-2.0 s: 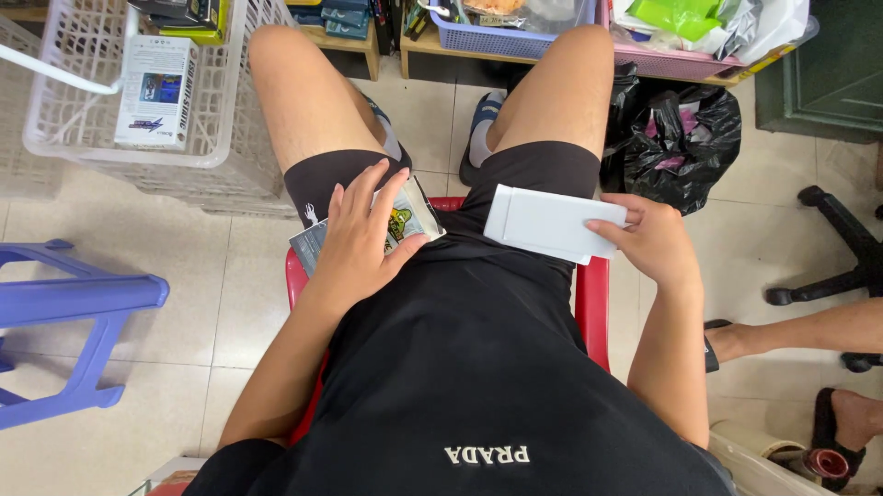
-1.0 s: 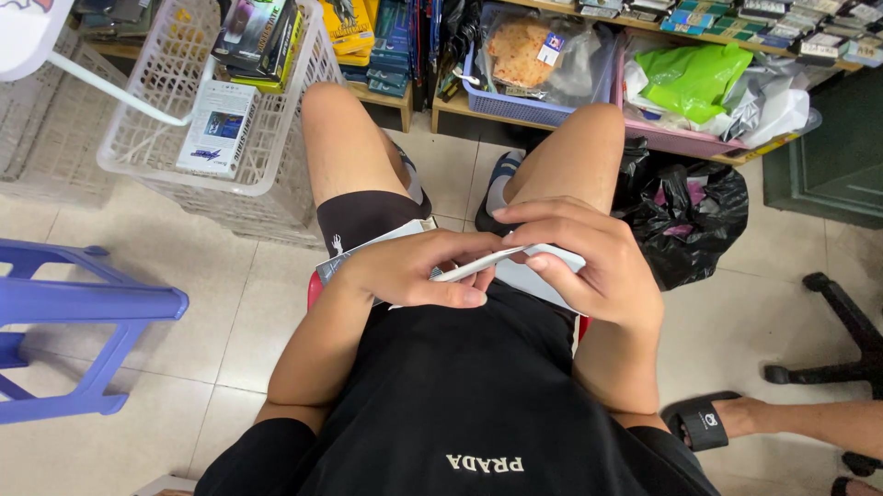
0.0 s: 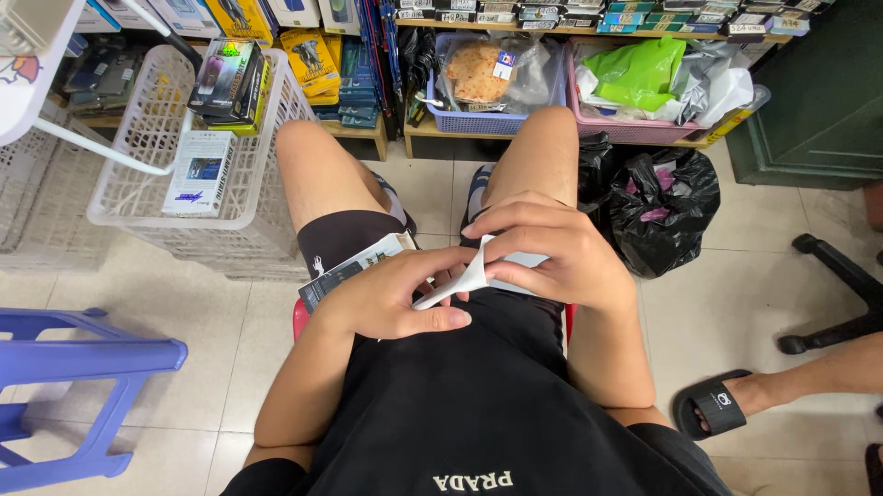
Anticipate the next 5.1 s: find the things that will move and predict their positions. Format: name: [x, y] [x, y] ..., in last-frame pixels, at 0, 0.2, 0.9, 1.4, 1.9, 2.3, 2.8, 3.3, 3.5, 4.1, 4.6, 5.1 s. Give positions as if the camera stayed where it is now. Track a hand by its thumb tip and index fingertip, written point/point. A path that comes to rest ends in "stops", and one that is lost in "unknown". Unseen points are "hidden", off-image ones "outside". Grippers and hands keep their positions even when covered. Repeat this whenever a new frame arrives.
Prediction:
white paper sleeve: [458, 281] [455, 280] [439, 275] [329, 177] [360, 185] [405, 207] [440, 256] [438, 244] [434, 246] [441, 245] [449, 252] [452, 252]
black glass screen protector: hidden [500, 257] [448, 302] [384, 216] [408, 229] [437, 257] [471, 255] [484, 246] [562, 214] [520, 212] [490, 226] hidden
left hand: [464, 322]/[488, 257] [456, 317]/[481, 262] [432, 308]/[486, 265] [334, 202]/[405, 172] [364, 205]/[409, 195] [408, 220]/[464, 234] [450, 261]/[467, 239] [436, 242]/[439, 229] [420, 240]/[426, 229] [430, 245]/[426, 227] [450, 253]/[444, 240] [439, 248]/[434, 236]
right hand: [486, 272]/[490, 253] [526, 249]/[536, 233] [486, 255]/[486, 247] [387, 353]/[357, 302] [445, 307]/[385, 239] [485, 233]/[435, 173] [481, 246]/[468, 220] [503, 235]/[494, 208] [619, 198]/[658, 176] [562, 197]/[597, 170] [508, 227]/[519, 206] [464, 256]/[451, 233]

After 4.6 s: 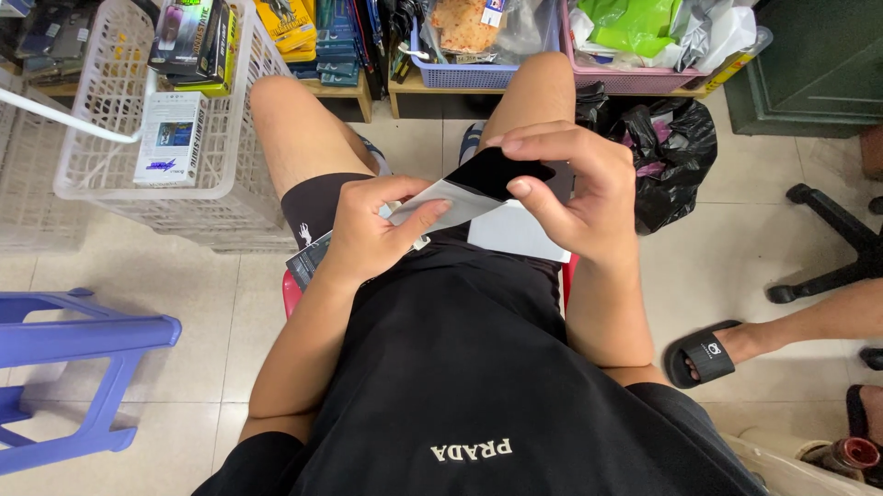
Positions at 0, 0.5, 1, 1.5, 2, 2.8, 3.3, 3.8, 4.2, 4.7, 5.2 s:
printed screen protector box: [312, 259] [312, 259] [312, 259] [312, 259] [375, 240] [384, 212] [376, 216] [387, 212] [384, 220] [385, 224] [355, 202]
white paper sleeve: [444, 207] [448, 205] [436, 195] [456, 203] [469, 192] [467, 184] [465, 187] hidden hidden hidden hidden
white paper sleeve: [517, 231] [517, 231] [517, 231] [517, 231] [517, 231] [517, 231] [517, 231] [517, 231] [516, 218] [533, 212] [515, 210]
left hand: [446, 207]/[439, 194] [434, 202]/[428, 189] [428, 192]/[424, 177] [439, 203]/[432, 188] [388, 279]/[385, 205] [400, 223]/[344, 179] [398, 225]/[352, 175] [413, 242]/[358, 164] [404, 265]/[384, 175] [406, 265]/[380, 183] [471, 238]/[474, 164]
right hand: [508, 175]/[522, 150] [461, 208]/[448, 182] [453, 205]/[438, 167] [477, 185]/[470, 159] [508, 172]/[513, 149] [537, 180]/[559, 153] [522, 180]/[535, 146] [493, 233]/[469, 170] [538, 228]/[552, 173] [562, 201]/[556, 187] [542, 195]/[544, 167]

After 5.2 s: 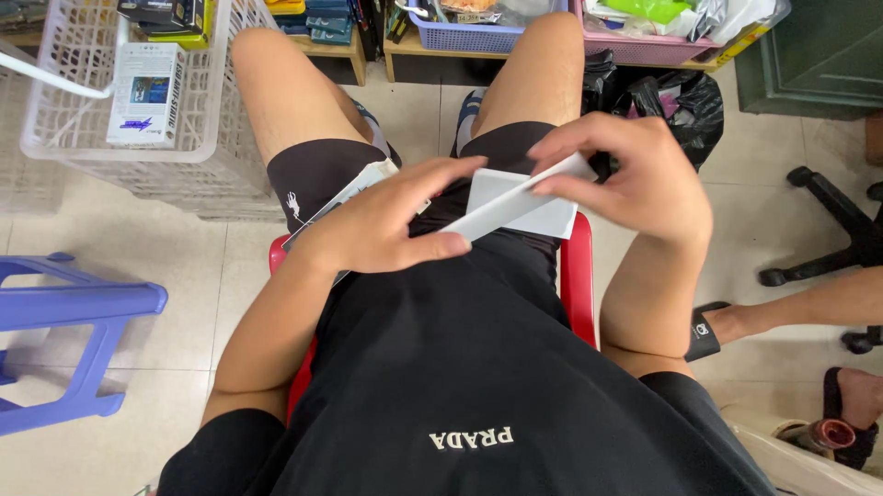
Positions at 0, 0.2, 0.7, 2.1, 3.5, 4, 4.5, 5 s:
white paper sleeve: [513, 203] [501, 174] [448, 199] [431, 218] [424, 153] [427, 182] [437, 192] [446, 184]
black glass screen protector: hidden hidden [477, 169] [475, 222] [466, 178] [501, 168] [558, 162] [540, 145]
left hand: [464, 228]/[470, 148] [494, 248]/[533, 199] [455, 243]/[494, 180] [447, 249]/[501, 210] [426, 173]/[480, 207] [433, 174]/[436, 156] [443, 196]/[434, 172] [452, 190]/[444, 165]
right hand: [541, 184]/[545, 154] [516, 163]/[530, 137] [491, 175]/[501, 149] [500, 155]/[501, 148] [512, 154]/[484, 86] [518, 155]/[529, 86] [643, 152]/[687, 115] [578, 121]/[643, 86]

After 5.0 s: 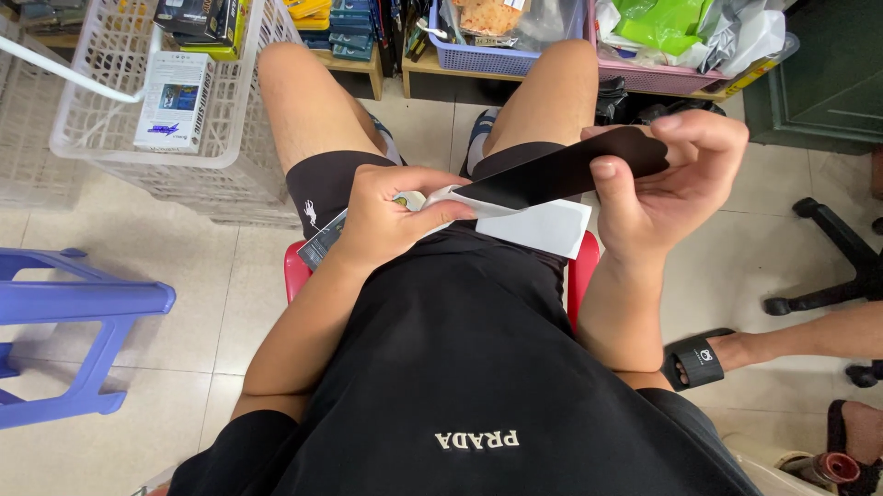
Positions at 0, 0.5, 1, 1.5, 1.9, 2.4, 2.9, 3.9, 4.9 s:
printed screen protector box: [324, 241] [324, 241] [388, 226] [393, 165] [408, 169] [378, 187] [368, 196] [396, 220] [389, 222]
white paper sleeve: [462, 203] [461, 204] [491, 194] [447, 261] [469, 266] [458, 251] [517, 208] [458, 185] hidden
white paper sleeve: [535, 227] [535, 227] [535, 227] [535, 227] [535, 227] [535, 227] [535, 227] [535, 227] [558, 211]
left hand: [469, 209]/[462, 184] [456, 195]/[455, 173] [403, 254]/[393, 182] [406, 191]/[375, 117] [414, 184]/[387, 156] [404, 189]/[354, 162] [379, 210]/[353, 151] [426, 249]/[374, 136] [402, 257]/[390, 153]
right hand: [597, 152]/[661, 121] [469, 236]/[464, 187] [509, 175]/[512, 161] [447, 260]/[455, 246] [464, 247]/[473, 238] [460, 247]/[464, 231] [591, 227]/[635, 206] [489, 242]/[514, 146] [584, 219]/[592, 193]

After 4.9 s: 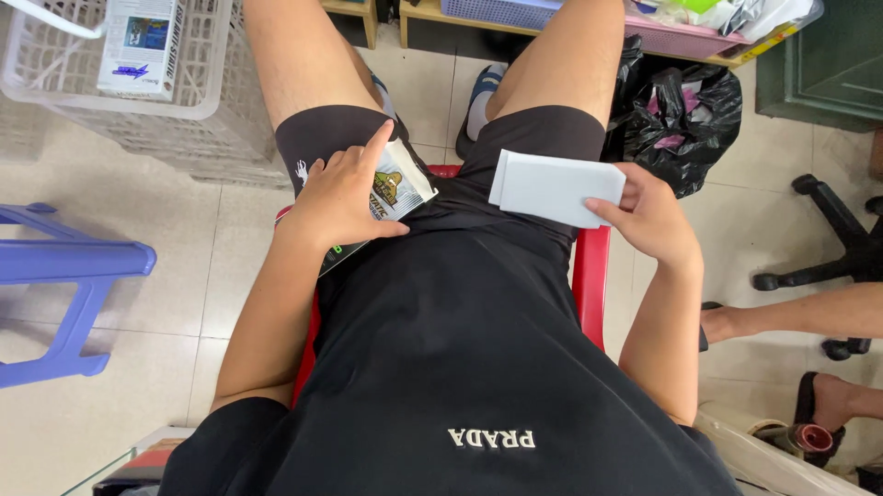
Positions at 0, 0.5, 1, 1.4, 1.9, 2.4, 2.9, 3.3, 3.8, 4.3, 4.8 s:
printed screen protector box: [384, 196] [380, 200] [310, 293] stops
white paper sleeve: [561, 190] [606, 174] [493, 222] [472, 224] [477, 219] [479, 230] [487, 200] [471, 223] [355, 85] [422, 118] [504, 197]
black glass screen protector: hidden hidden hidden hidden hidden hidden [534, 303] [517, 225] [433, 122] [470, 160] [534, 198]
left hand: [397, 234]/[387, 120] [419, 202]/[403, 130] [488, 282]/[531, 239] [482, 277]/[496, 185] [489, 267]/[494, 179] [483, 266]/[489, 186] [465, 214]/[523, 170] [474, 258]/[528, 200] [368, 130]/[466, 110] [420, 143]/[479, 162] [505, 212]/[525, 205]
right hand: [589, 200]/[598, 172] [651, 175]/[658, 159] [545, 206]/[576, 177] [515, 196]/[528, 179] [508, 186]/[514, 181] [522, 198]/[525, 178] [626, 229]/[616, 209] [557, 196]/[564, 142] [423, 292]/[401, 242] [523, 207]/[456, 116] [539, 183]/[541, 133]

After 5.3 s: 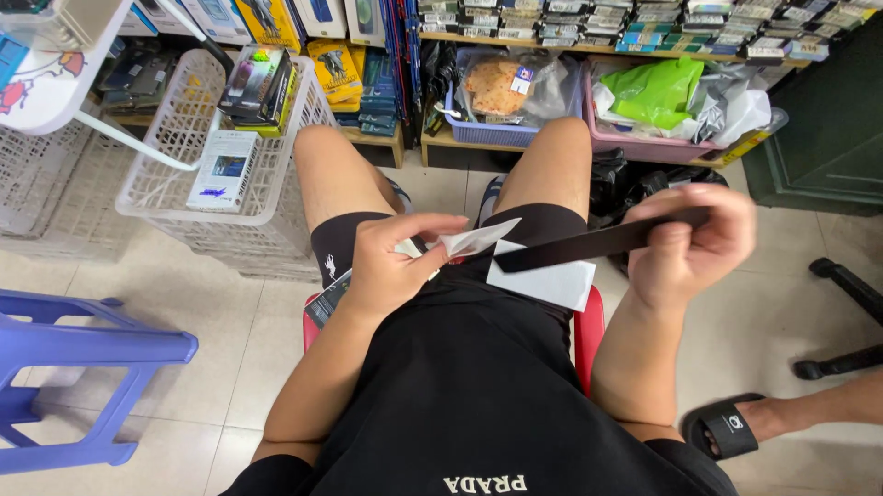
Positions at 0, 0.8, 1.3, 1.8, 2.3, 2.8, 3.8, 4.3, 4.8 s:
printed screen protector box: [333, 298] [333, 298] [333, 298] [396, 268] [392, 246] [391, 221] [382, 216] [382, 220] [370, 240]
white paper sleeve: [476, 240] [460, 269] [453, 258] [495, 222] [484, 291] [465, 308] [455, 299] [543, 265] [472, 256]
black glass screen protector: [600, 241] [541, 222] hidden hidden hidden hidden hidden hidden hidden
left hand: [454, 242]/[462, 219] [458, 247]/[458, 229] [440, 228]/[446, 221] [415, 278]/[401, 239] [400, 278]/[382, 203] [411, 256]/[369, 214] [406, 254]/[380, 200] [415, 270]/[405, 209] [421, 277]/[391, 203]
right hand: [666, 224]/[683, 198] [561, 197]/[608, 173] [477, 267]/[469, 229] [512, 224]/[521, 207] [515, 263]/[516, 258] [473, 291]/[479, 278] [464, 305]/[475, 297] [596, 288]/[617, 266] [512, 257]/[535, 258]

